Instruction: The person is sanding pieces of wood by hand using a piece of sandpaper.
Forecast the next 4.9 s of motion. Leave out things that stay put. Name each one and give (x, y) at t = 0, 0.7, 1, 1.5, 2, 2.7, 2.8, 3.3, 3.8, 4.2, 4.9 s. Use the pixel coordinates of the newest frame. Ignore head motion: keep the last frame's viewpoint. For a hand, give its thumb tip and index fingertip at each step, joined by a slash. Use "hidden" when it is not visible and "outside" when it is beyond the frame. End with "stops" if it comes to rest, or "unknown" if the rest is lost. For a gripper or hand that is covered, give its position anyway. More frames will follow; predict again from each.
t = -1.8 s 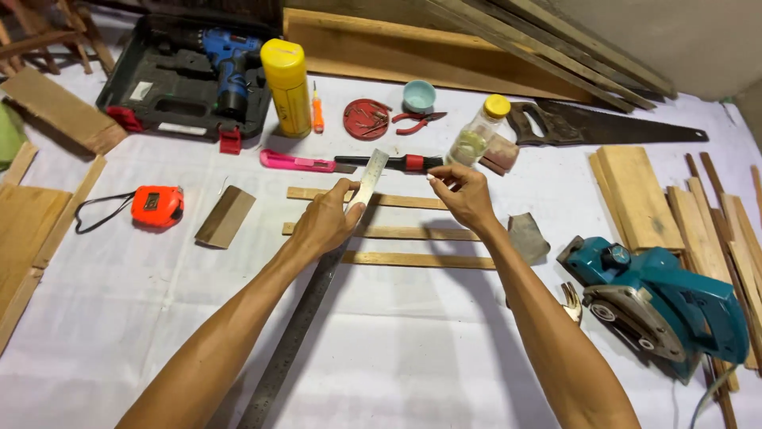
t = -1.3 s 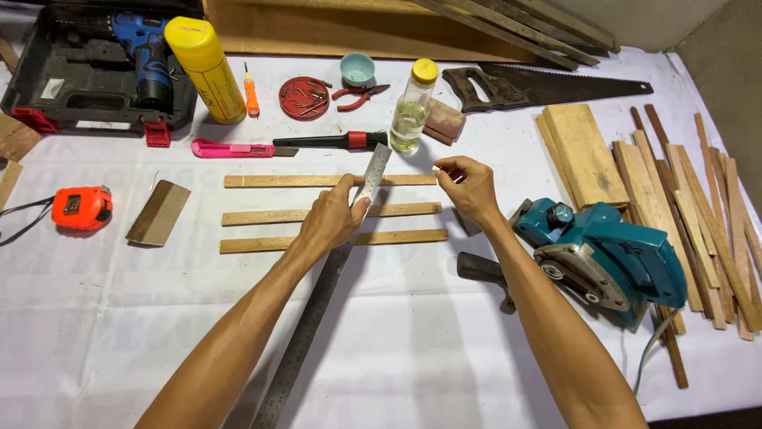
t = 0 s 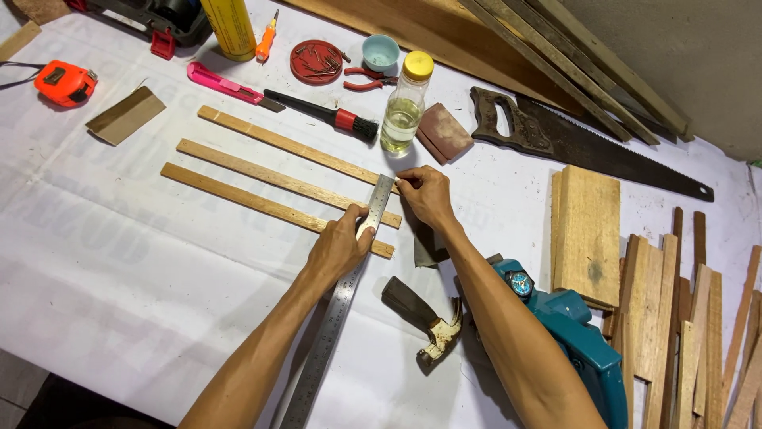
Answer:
long steel ruler: (341, 303) (344, 296) (338, 290) (309, 262) (265, 188) (258, 135) (226, 125) (172, 83) (168, 72) (156, 77) (155, 43)
small white chalk piece: (398, 181) (397, 184) (405, 188) hidden hidden (389, 210) stops
left hand: (371, 230)/(365, 215) (374, 228)/(367, 214) (369, 223)/(362, 207) (384, 221)/(384, 197) (376, 206)/(341, 211) (199, 107)/(179, 105) (153, 86)/(142, 84) (52, 43)/(41, 13) (80, 21)/outside (80, 25)/(72, 3) (104, 67)/(90, 65)
right hand: (399, 181)/(399, 174) (399, 191)/(398, 186) (407, 186)/(407, 183) (409, 208)/(411, 177) (460, 206)/(467, 197) (238, 126)/(252, 101) (197, 105)/(211, 81) (93, 56)/(111, 36) (112, 32)/(131, 15) (119, 38)/(123, 8) (148, 83)/(152, 83)

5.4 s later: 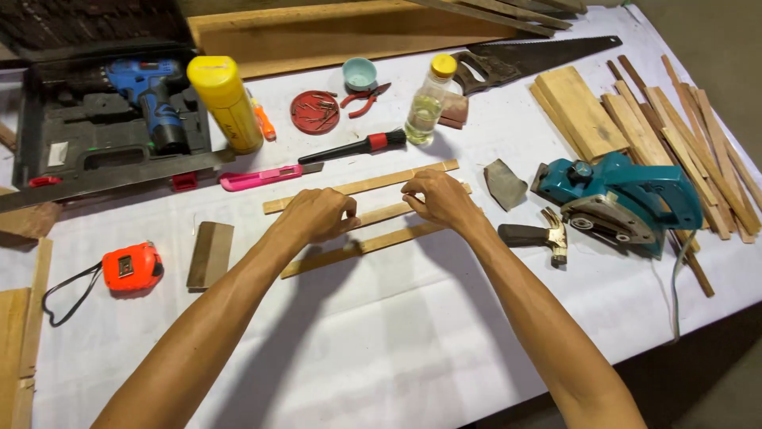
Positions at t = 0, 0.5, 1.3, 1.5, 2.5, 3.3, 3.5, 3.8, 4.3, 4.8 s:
small white chalk piece: (456, 181) (451, 179) (459, 163) (458, 163) (444, 167) (442, 170) (410, 178) (338, 210) (280, 215) (277, 221)
thin pale wooden strip: (376, 214) (359, 221) (351, 201) (352, 202) (344, 201) (345, 199) (365, 198) stops
left hand: (356, 223)/(346, 219) (419, 210)/(414, 200) (415, 186)/(417, 183) (413, 186)/(416, 185) (417, 185)/(418, 181) (405, 200)/(403, 190) (365, 218)/(363, 206) (278, 241)/(264, 219) (266, 237)/(255, 211) (273, 236)/(260, 211)
right hand: (405, 197)/(407, 193) (459, 180)/(457, 179) (464, 162)/(458, 161) (463, 162)/(458, 160) (447, 169)/(445, 165) (445, 171)/(445, 170) (414, 179)/(414, 176) (339, 212)/(338, 207) (280, 214)/(282, 211) (278, 217)/(280, 212)

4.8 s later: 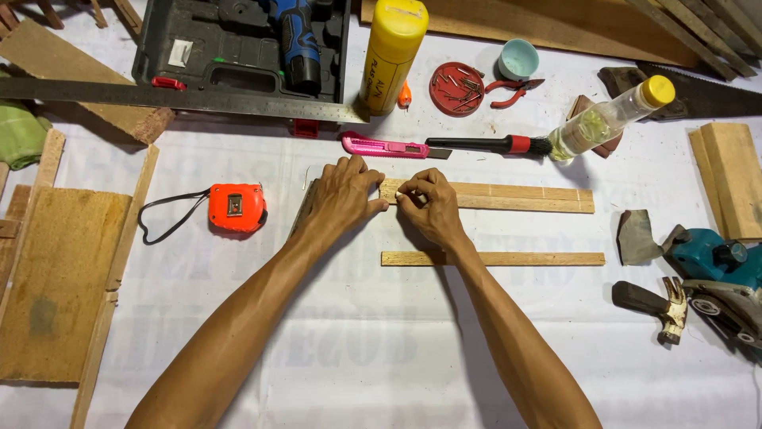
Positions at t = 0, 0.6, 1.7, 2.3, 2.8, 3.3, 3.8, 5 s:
small white chalk piece: (399, 197) hidden hidden (397, 194) (370, 180) (380, 188) (378, 187) hidden
thin brown wooden strip: (494, 259) (494, 259) (489, 226) (487, 221) (487, 212) (489, 212) (496, 218) (499, 216)
left hand: (387, 210)/(381, 180) (387, 213)/(382, 175) (418, 235)/(414, 222) (402, 202)/(396, 197) (378, 185)/(373, 179) (383, 192)/(378, 188) (377, 191)/(372, 186) (396, 179)/(387, 182)
right hand: (402, 193)/(404, 188) (407, 226)/(409, 221) (460, 234)/(460, 220) (452, 228)/(452, 217) (453, 217)/(453, 206) (453, 215)/(454, 203) (444, 223)/(450, 205) (409, 216)/(415, 200)

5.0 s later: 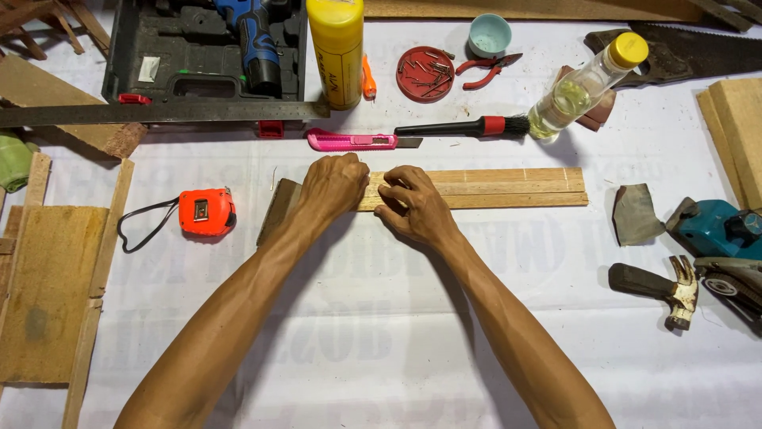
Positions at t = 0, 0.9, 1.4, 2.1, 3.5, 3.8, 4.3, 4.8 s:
small white chalk piece: hidden hidden hidden (577, 177) hidden (578, 203) hidden hidden
left hand: (365, 174)/(356, 178) (334, 198)/(334, 191) (488, 211)/(480, 209) (533, 205)/(531, 191) (529, 203)/(526, 188) (524, 203)/(526, 184) (532, 200)/(527, 193) (522, 217)/(528, 188)
right hand: (376, 211)/(382, 193) (375, 219)/(381, 196) (494, 219)/(497, 206) (586, 179)/(580, 170) (571, 196)/(566, 188) (583, 209)/(585, 202) (566, 226)/(571, 210) (554, 231)/(561, 211)

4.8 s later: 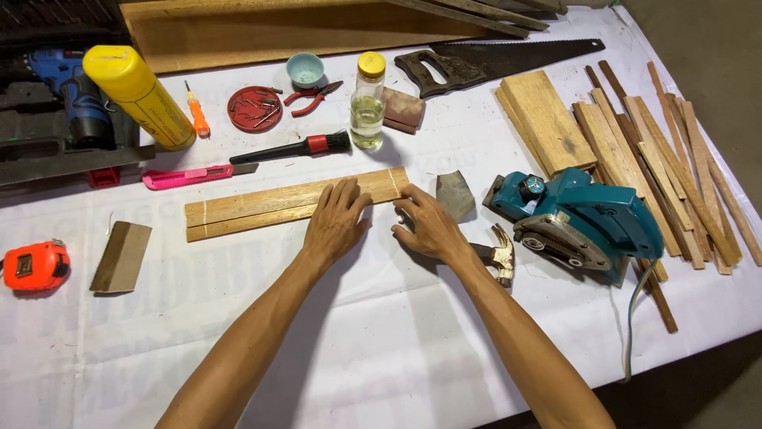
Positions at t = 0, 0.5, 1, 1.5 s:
thin brown wooden strip: (299, 213) (299, 216) (304, 234) (308, 238)
left hand: (368, 223)/(366, 196) (335, 252)/(313, 213) (341, 265)/(318, 224) (321, 258)/(292, 214)
right hand: (395, 231)/(400, 212) (347, 250)/(355, 206) (348, 257)/(359, 221) (342, 245)/(349, 201)

